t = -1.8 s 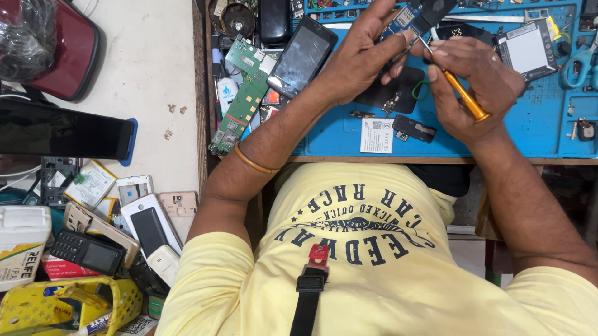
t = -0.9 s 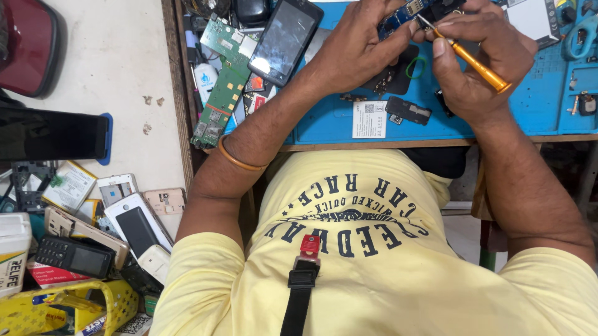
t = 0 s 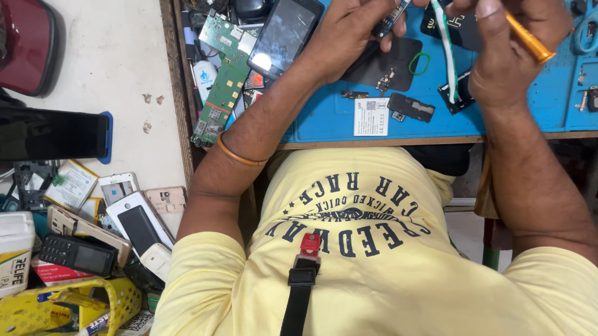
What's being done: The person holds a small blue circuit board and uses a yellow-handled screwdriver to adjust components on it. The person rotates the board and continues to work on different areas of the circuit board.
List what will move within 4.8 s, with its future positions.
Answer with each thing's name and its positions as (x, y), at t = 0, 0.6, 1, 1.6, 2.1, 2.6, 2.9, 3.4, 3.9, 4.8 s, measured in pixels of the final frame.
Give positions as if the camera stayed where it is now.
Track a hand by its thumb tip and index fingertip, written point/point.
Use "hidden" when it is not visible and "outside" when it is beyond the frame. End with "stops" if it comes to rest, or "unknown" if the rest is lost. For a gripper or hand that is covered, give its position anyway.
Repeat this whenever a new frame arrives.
small blue circuit board: (392, 17) (390, 20) (395, 19) (395, 21) (395, 22) (390, 25) (399, 28) (399, 21) (385, 22) (393, 25)
yellow-handled screwdriver: (519, 30) (497, 33) (468, 45) (465, 48) (472, 48) (466, 45) (481, 43) (469, 45) (477, 45) (466, 50)
left hand: outside/(414, 5) outside/(415, 7) outside/(406, 17) (394, 0)/(412, 17) outside/(413, 19) (396, 1)/(404, 24) (405, 7)/(414, 27) (408, 13)/(412, 33) outside/(393, 23) (397, 7)/(403, 31)
right hand: (486, 10)/(469, 8) (471, 21)/(456, 12) (445, 27)/(445, 18) (438, 32)/(440, 19) (443, 31)/(443, 15) (442, 27)/(435, 19) (455, 28)/(451, 14) (445, 28)/(441, 15) (449, 28)/(447, 16) (438, 28)/(433, 20)

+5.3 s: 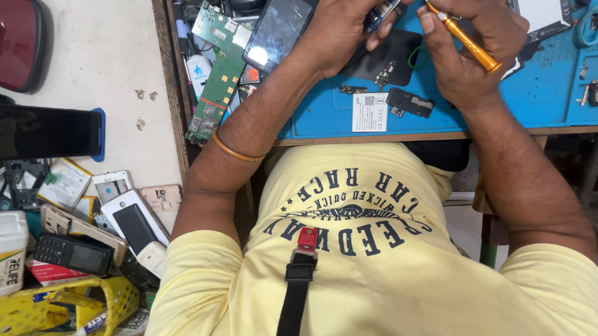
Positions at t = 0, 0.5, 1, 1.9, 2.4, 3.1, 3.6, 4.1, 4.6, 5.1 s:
small blue circuit board: (382, 14) (380, 18) (394, 13) (396, 12) (387, 10) (374, 7) (394, 12) (398, 12) (398, 12) outside
yellow-handled screwdriver: (461, 36) (462, 40) (472, 35) (460, 44) (478, 41) (504, 32) (492, 37) (495, 39) (488, 39) (480, 44)
left hand: outside/(400, 8) outside/(401, 13) outside/(394, 19) (408, 14)/(413, 11) (401, 10)/(398, 31) outside/(413, 23) outside/(404, 27) outside/(401, 26) outside/(408, 13) outside/(416, 15)
right hand: (431, 13)/(434, 5) (434, 21)/(431, 11) (433, 14)/(436, 11) (438, 20)/(434, 7) (442, 17)/(444, 10) (471, 11)/(472, 6) (467, 14)/(466, 10) (464, 16)/(451, 14) (450, 20)/(441, 16) (453, 27)/(447, 21)

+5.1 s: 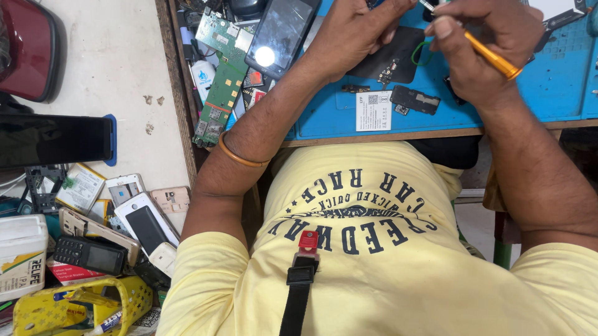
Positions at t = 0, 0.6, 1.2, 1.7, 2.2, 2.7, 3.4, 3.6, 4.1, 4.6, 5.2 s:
small blue circuit board: (377, 4) (382, 17) (389, 22) (382, 19) (375, 10) (381, 12) (381, 14) (370, 13) (381, 13) (386, 12) (383, 19)
yellow-handled screwdriver: (477, 45) (480, 39) (473, 40) (470, 29) (472, 37) (466, 39) (484, 38) (482, 40) (469, 44) (457, 42) (518, 23)
left hand: (403, 3)/(413, 17) outside/(407, 14) outside/(404, 24) outside/(400, 18) (400, 6)/(400, 12) (404, 10)/(403, 8) (405, 11)/(407, 13) (400, 5)/(403, 10) (409, 10)/(409, 10) (405, 10)/outside outside/(409, 5)
right hand: (448, 29)/(443, 22) (457, 21)/(446, 16) (451, 22)/(439, 16) (443, 8)/(432, 12) (459, 20)/(447, 15) (451, 21)/(435, 15) (475, 18)/(450, 14) (474, 21)/(452, 13) (458, 27)/(442, 11) (447, 16)/(431, 19) (494, 6)/(471, 11)

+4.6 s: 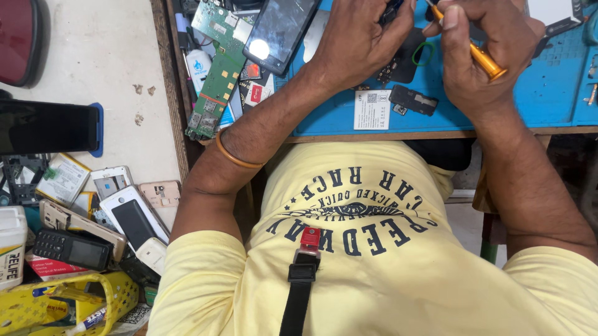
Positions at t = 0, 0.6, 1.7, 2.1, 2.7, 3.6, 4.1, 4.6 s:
small blue circuit board: (392, 9) (389, 16) (393, 14) (392, 8) (386, 4) outside stops
yellow-handled screwdriver: (465, 42) (525, 26) (502, 35) (468, 38) (440, 42) (483, 37) stops
left hand: (412, 8)/outside outside/(415, 3) outside/(398, 14) outside/(409, 6) outside/(412, 15) outside/(399, 20) outside/(396, 22) outside/(397, 21)
right hand: (457, 15)/(439, 17) (502, 7)/(478, 11) (484, 12)/(468, 11) (455, 24)/(452, 11) (436, 26)/(431, 14) (469, 10)/(456, 12) stops

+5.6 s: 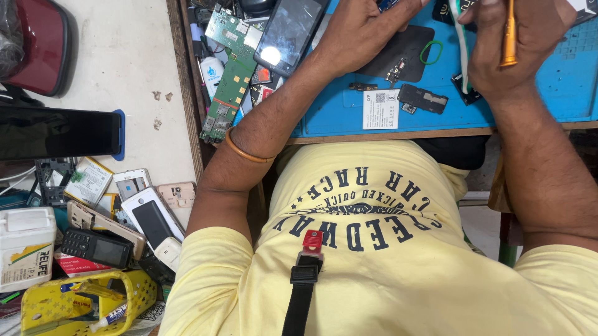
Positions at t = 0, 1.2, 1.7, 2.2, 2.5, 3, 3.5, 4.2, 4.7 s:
small blue circuit board: (387, 4) (405, 16) (416, 19) (410, 12) (412, 12) (407, 13) (411, 23) (411, 24) (407, 13)
yellow-handled screwdriver: (510, 26) (489, 31) (490, 28) (499, 23) (490, 26) (500, 27) (527, 24) (523, 26) (528, 23)
left hand: (419, 4)/(417, 11) outside/(410, 29) (425, 5)/(432, 24) (428, 11)/(436, 18) (430, 15)/(435, 18) (421, 12)/(440, 11) (419, 9)/(434, 14) (419, 13)/(437, 13) (424, 11)/(440, 8)
right hand: (471, 7)/(469, 5) (466, 16)/(466, 16) (470, 18)/(471, 24) (475, 7)/(467, 20) (469, 4)/(464, 16) (462, 4)/(467, 13) (483, 2)/(491, 11) (487, 13)/(480, 22) (484, 4)/(477, 12)

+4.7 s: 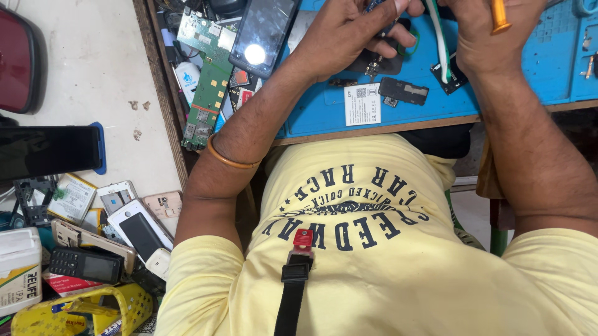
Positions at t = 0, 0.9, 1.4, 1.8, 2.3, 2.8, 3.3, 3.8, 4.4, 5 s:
small blue circuit board: (378, 7) (392, 4) (396, 4) (395, 7) (389, 13) (387, 15) (375, 11) (370, 11) (377, 8) (400, 16)
yellow-handled screwdriver: (498, 11) (476, 15) (468, 20) (462, 19) (461, 22) (455, 35) (433, 39) (460, 26) (454, 22) (468, 21)
left hand: (394, 6)/(411, 1) (397, 13)/outside (401, 14)/(414, 4) (399, 17)/(410, 10) (397, 18)/(406, 14) (400, 18)/(407, 13) (393, 10)/(410, 6) (389, 5)/(409, 9) (394, 2)/(414, 7) (394, 4)/(404, 4)
right hand: outside/(448, 3) outside outside/(440, 6) (437, 2)/(430, 10) (437, 2)/(432, 9) (429, 8)/(428, 11) (402, 17)/(413, 13) (440, 5)/(453, 1) (418, 7)/(421, 4) (426, 6)/(432, 3)

